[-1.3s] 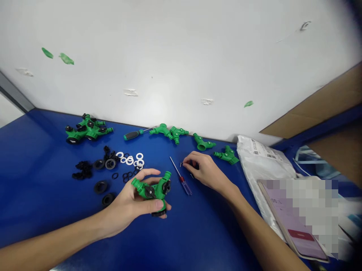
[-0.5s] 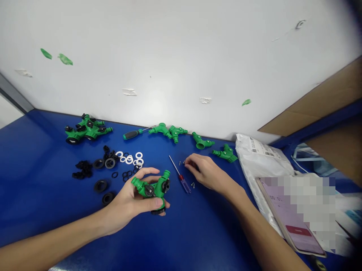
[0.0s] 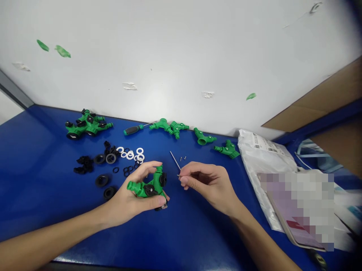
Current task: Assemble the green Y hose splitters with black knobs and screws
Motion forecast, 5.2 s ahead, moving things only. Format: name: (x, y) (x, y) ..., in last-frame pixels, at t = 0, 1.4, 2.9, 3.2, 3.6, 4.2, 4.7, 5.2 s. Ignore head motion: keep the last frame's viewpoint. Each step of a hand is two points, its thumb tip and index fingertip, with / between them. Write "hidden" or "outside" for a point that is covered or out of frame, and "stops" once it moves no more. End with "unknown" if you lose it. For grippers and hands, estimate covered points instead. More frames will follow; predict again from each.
green Y hose splitter with black knobs: (153, 187) (150, 191) (152, 195) (147, 184) (144, 179) (144, 178) (143, 178) (145, 183)
small silver screw: (179, 175) (165, 184) hidden hidden hidden hidden hidden hidden
red and purple screwdriver: (179, 169) (179, 169) (179, 169) (179, 173) (198, 168) (194, 171) (192, 174) (194, 176)
left hand: (167, 198)/(163, 166) (165, 198)/(167, 178) (165, 202)/(169, 181) (161, 189)/(163, 172) (157, 181)/(158, 165) (157, 182)/(159, 166) (155, 179)/(157, 165) (156, 184)/(158, 169)
right hand: (180, 179)/(180, 181) (169, 185)/(164, 187) (178, 177)/(179, 184) (184, 176)/(188, 178) (205, 169)/(200, 165) (201, 174)/(195, 170) (200, 179)/(193, 173) (200, 174)/(192, 166)

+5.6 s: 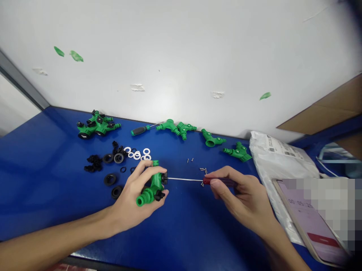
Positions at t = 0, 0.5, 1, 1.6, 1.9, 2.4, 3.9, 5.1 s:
green Y hose splitter with black knobs: (154, 187) (154, 187) (153, 183) (165, 196) (166, 204) (172, 221) (165, 217) (160, 214)
red and purple screwdriver: (205, 181) (204, 182) (204, 181) (182, 182) (181, 182) hidden (182, 185) (182, 185)
left hand: (163, 190)/(168, 174) (163, 191)/(168, 175) (164, 186)/(166, 171) (175, 211)/(171, 179) (173, 224)/(171, 190) (175, 249)/(171, 214) (176, 204)/(180, 202) (170, 193)/(176, 198)
right hand: (206, 179)/(205, 179) (204, 180)/(205, 183) (205, 181)/(206, 180) (182, 184)/(185, 188) (183, 176)/(186, 181) (158, 171)/(157, 173) (181, 185)/(177, 184) (176, 194)/(175, 193)

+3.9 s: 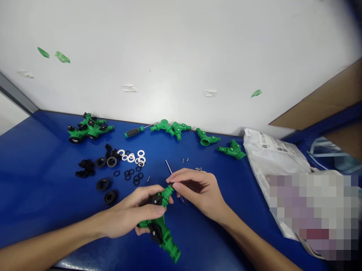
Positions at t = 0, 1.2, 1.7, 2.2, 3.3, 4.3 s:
green Y hose splitter with black knobs: (158, 221) (153, 217) (154, 224) (161, 225) (161, 223) (151, 192)
black rubber O-ring: (171, 184) (167, 187) (169, 189) (167, 189) (167, 189) (142, 167)
left hand: (169, 206)/(175, 203) (162, 196)/(170, 200) (166, 206)/(171, 212) (171, 215)/(167, 212) (173, 217)/(165, 209) (158, 176)/(151, 178)
right hand: (174, 186)/(170, 185) (169, 195)/(167, 195) (168, 199)/(165, 188) (171, 187)/(173, 183) (142, 161)/(140, 165) (176, 190)/(176, 183)

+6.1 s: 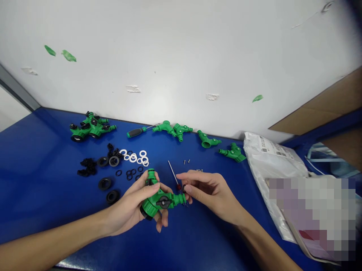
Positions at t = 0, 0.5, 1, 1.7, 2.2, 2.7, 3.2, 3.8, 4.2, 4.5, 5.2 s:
green Y hose splitter with black knobs: (156, 201) (155, 200) (156, 195) (157, 193) (153, 193) (161, 196) (165, 194) (161, 193) (169, 192) stops
black rubber O-ring: (184, 188) (183, 187) (181, 190) (180, 191) (179, 191) (179, 193) (179, 195) (179, 194) (186, 181) (189, 176) (186, 174)
left hand: (163, 180)/(163, 186) (162, 179)/(164, 184) (160, 175)/(162, 181) (159, 175)/(163, 181) (160, 175)/(161, 182) (162, 178)/(163, 186) (160, 177)/(161, 180) (158, 177)/(159, 178) (165, 189)/(163, 181) (171, 203)/(167, 186) (170, 200)/(163, 185)
right hand: (183, 189)/(177, 185) (182, 187)/(178, 183) (181, 191)/(176, 192) (183, 194)/(177, 190) (180, 196)/(174, 187) (181, 204)/(167, 198) (179, 202)/(167, 187) (179, 199)/(170, 187) (185, 183)/(178, 178) (189, 181)/(181, 170) (190, 179)/(182, 169)

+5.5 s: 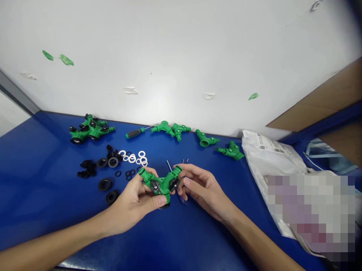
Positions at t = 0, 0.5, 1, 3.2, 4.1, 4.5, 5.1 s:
green Y hose splitter with black knobs: (163, 187) (114, 131) (82, 135) (90, 146) stops
black rubber O-ring: (179, 169) (131, 114) hidden hidden hidden hidden hidden
green Y hose splitter body: (163, 126) (163, 126) (163, 126) hidden (183, 185) (186, 182) (172, 204)
left hand: (168, 194)/(158, 182) (118, 135)/(104, 125) (87, 140)/(72, 126) unknown
right hand: (184, 179)/(176, 167) (188, 167)/(181, 162) (185, 170)/(178, 164) outside (207, 183)/(223, 188) (204, 184)/(219, 189) (180, 184)/(176, 185)

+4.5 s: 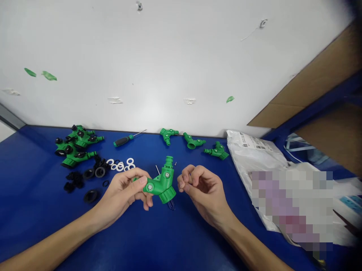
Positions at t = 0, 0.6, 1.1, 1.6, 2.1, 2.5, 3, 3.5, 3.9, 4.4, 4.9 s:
green Y hose splitter body: (160, 185) (152, 208) (144, 225) (147, 202) (144, 199) (143, 207) (142, 209) (142, 214) (140, 210) (141, 200) (140, 197)
black threaded adapter ring: (102, 187) (102, 187) (123, 178) (153, 165) (167, 192) (177, 186) (176, 186) (168, 188) (168, 188) hidden hidden
white washer: (130, 161) (130, 161) (130, 161) (130, 161) (130, 161) (130, 161) (130, 161) (130, 161) (133, 157) (158, 186) (154, 193)
left hand: (150, 176)/(151, 183) (162, 211)/(158, 181) (159, 212)/(163, 222) (154, 195)/(153, 177) (150, 184)/(150, 175) (154, 191)/(153, 182) (153, 194)/(154, 186) (155, 197)/(155, 187) (155, 194)/(153, 185) (150, 179)/(148, 179) (148, 179)/(147, 176)
right hand: (181, 185)/(196, 189) (160, 187)/(155, 189) (85, 205)/(86, 200) (148, 168)/(143, 159) (165, 199)/(162, 185) (173, 185)/(169, 180) (172, 187)/(168, 181) (142, 160)/(135, 162) (133, 159)/(132, 159) (160, 188)/(154, 192) (163, 198)/(152, 197)

